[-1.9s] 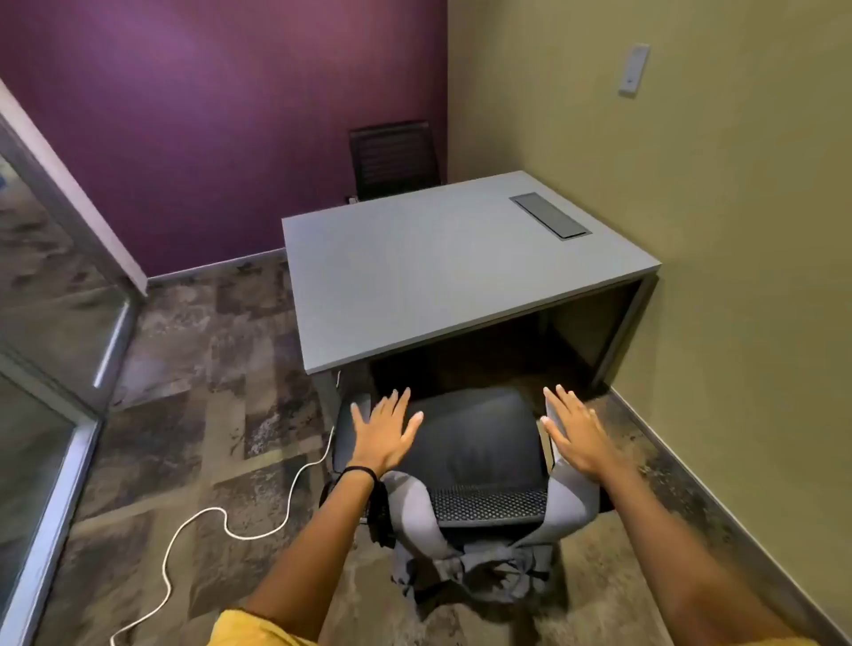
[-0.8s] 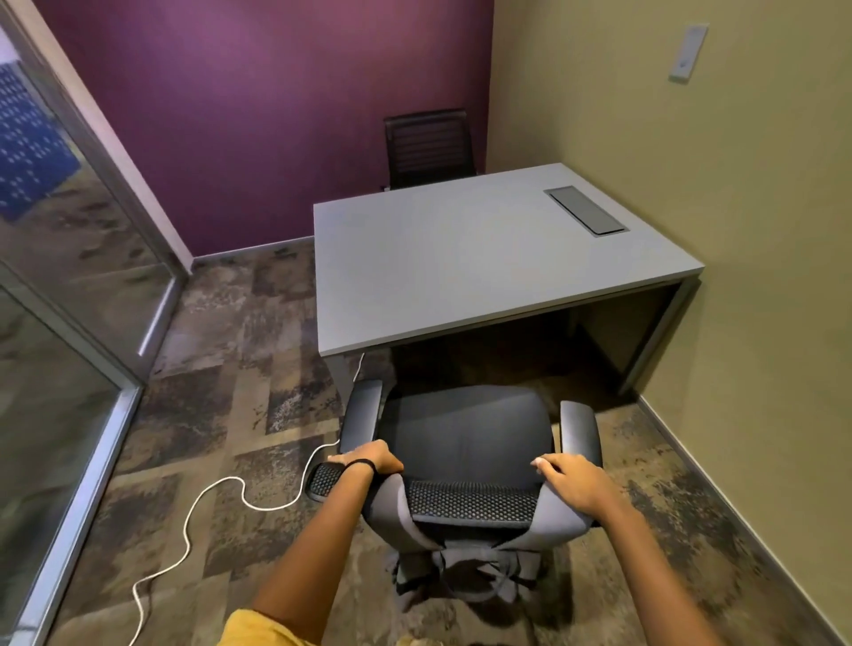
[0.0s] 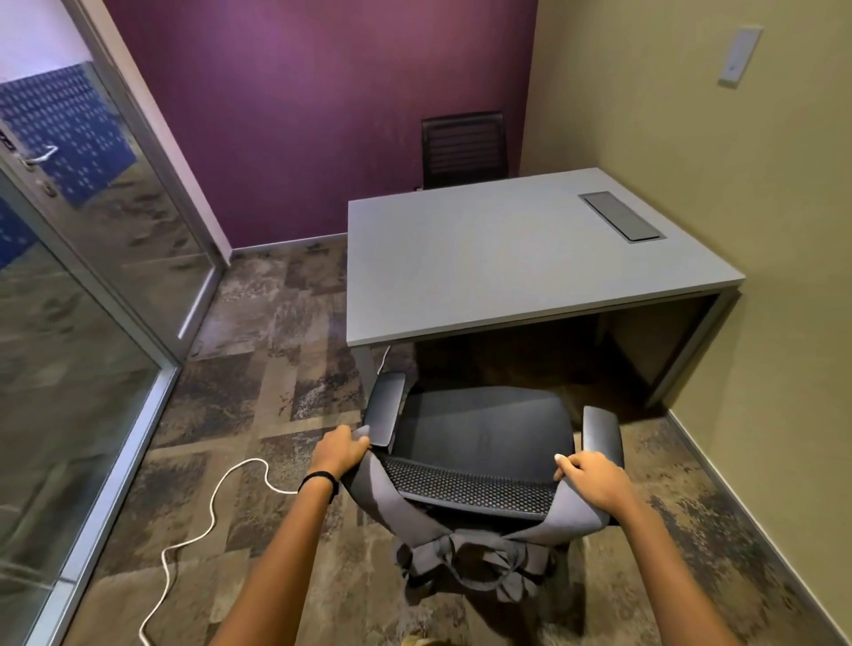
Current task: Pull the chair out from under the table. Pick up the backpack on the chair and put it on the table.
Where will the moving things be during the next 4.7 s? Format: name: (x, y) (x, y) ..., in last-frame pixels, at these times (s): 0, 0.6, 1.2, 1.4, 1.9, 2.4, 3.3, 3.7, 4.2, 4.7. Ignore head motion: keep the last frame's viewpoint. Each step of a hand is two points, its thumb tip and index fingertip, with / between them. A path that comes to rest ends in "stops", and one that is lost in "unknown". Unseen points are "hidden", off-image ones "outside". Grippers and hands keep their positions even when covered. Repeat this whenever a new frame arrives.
gray backpack: (477, 557) (467, 558) (463, 570) (460, 567) (470, 582) (514, 599) (532, 585) (524, 590) (528, 615) outside
left hand: (364, 438)/(350, 450) (345, 445)/(345, 444) (341, 453)/(343, 465) (343, 451)/(338, 449) (352, 503)/(347, 496) (441, 535)/(435, 518) (480, 575)/(485, 565) (465, 574)/(476, 568) (479, 574)/(496, 570) (556, 594)/(570, 590)
right hand: (559, 455)/(556, 483) (553, 473)/(556, 483) (556, 501)/(557, 490) (555, 496)/(556, 489) (555, 496)/(556, 488) (557, 493)/(555, 485) (559, 491)/(553, 482) (578, 490)/(565, 480) (658, 547)/(655, 508) outside

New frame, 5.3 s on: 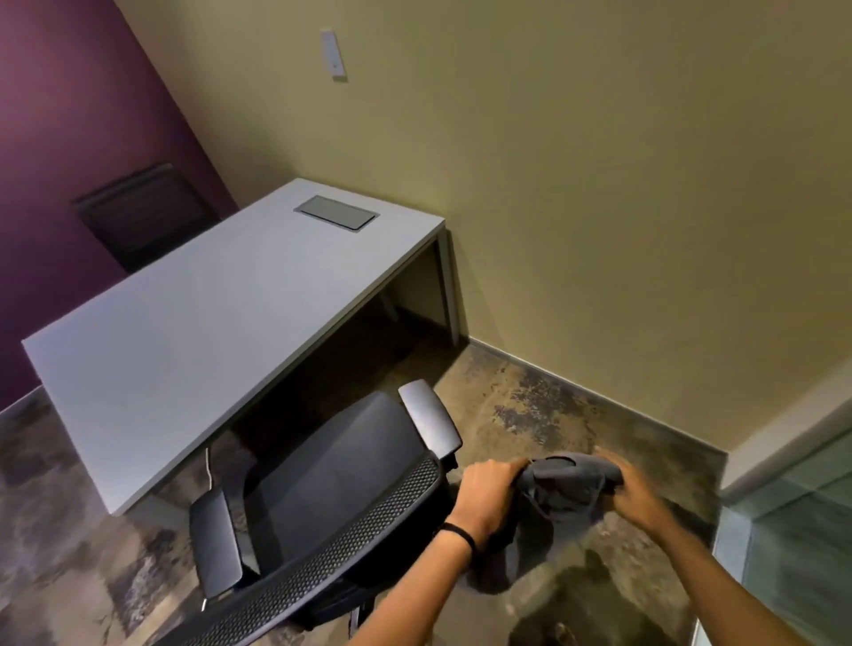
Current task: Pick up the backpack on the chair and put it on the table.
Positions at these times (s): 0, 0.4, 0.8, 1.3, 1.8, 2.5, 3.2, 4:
gray backpack: (543, 513) (592, 437) (590, 391) (543, 329) (486, 263) (436, 202) (381, 124) (360, 106)
left hand: (516, 479)/(528, 466) (534, 403)/(546, 386) (517, 367)/(520, 349) (479, 310)/(481, 303) (430, 273)/(433, 268) (392, 227)/(384, 215) (346, 246)/(347, 249) (353, 276)/(352, 281)
right hand: (601, 499)/(597, 458) (625, 412)/(601, 392) (609, 369)/(592, 350) (562, 318)/(555, 303) (503, 255)/(496, 250) (457, 187)/(451, 179) (398, 87)/(398, 86) (378, 79)/(376, 77)

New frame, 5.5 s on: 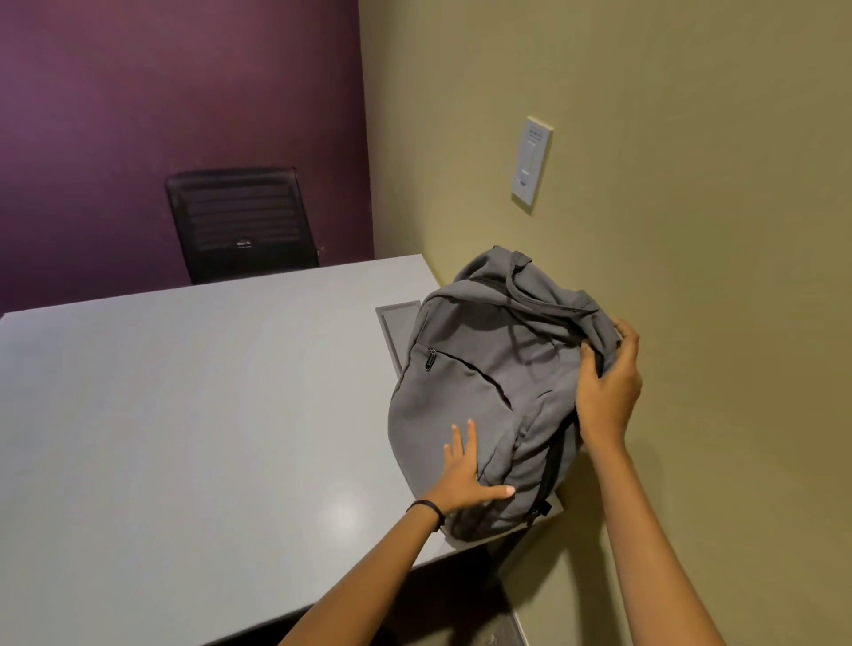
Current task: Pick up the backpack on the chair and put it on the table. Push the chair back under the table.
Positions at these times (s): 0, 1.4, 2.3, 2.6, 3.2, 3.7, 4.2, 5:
gray backpack: (495, 393) (516, 397) (525, 393) stops
left hand: (520, 486)/(470, 420) (555, 508)/(562, 456) outside outside outside unknown
right hand: (585, 344)/(607, 320) (615, 440)/(623, 402) outside outside unknown

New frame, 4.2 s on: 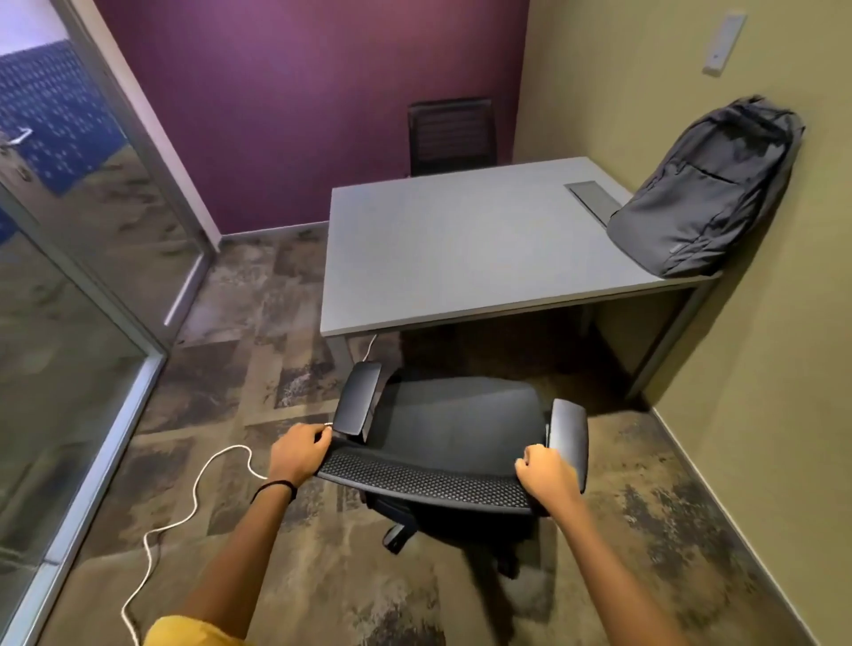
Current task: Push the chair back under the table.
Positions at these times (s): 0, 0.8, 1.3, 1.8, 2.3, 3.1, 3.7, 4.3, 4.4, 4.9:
black mesh-back office chair with armrests: (446, 456) (404, 468) (383, 490) (383, 488) (376, 479) (381, 476) (388, 466) (439, 424) (452, 416) (514, 396)
left hand: (328, 429)/(325, 450) (332, 442)/(327, 458) (311, 458)/(313, 467) (307, 454)/(319, 458) (303, 439)/(326, 438) (317, 431)/(329, 435) (327, 421)/(337, 431) (378, 385)/(376, 400) (391, 383)/(389, 397) (452, 382)/(445, 398)
right hand: (525, 460)/(529, 473) (502, 472)/(506, 504) (490, 514)/(488, 545) (492, 513)/(488, 544) (490, 507)/(486, 539) (494, 501)/(489, 528) (496, 485)/(492, 515) (532, 436)/(529, 460) (545, 425)/(543, 447) (613, 390)/(612, 405)

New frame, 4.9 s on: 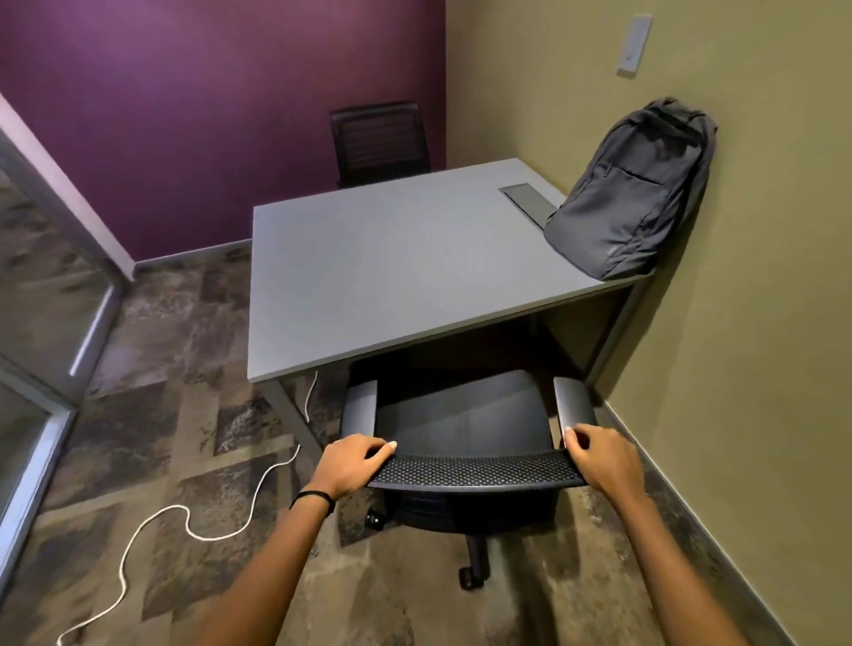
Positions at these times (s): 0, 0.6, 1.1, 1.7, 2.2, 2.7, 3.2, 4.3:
black mesh-back office chair with armrests: (466, 449) (519, 439) (518, 402) (505, 343) (494, 318) (510, 306) (514, 300) (512, 295)
left hand: (395, 441)/(390, 458) (422, 437)/(420, 453) (424, 403)/(426, 420) (430, 344)/(430, 361) (429, 311)/(428, 327) (447, 309)/(444, 321) (443, 303)/(444, 319) (462, 282)/(457, 300)
right hand: (570, 430)/(571, 445) (591, 402)/(585, 403) (584, 366)/(584, 377) (563, 309)/(560, 314) (549, 286)/(547, 292) (558, 272)/(556, 279) (554, 266)/(552, 273) (551, 272)/(547, 277)

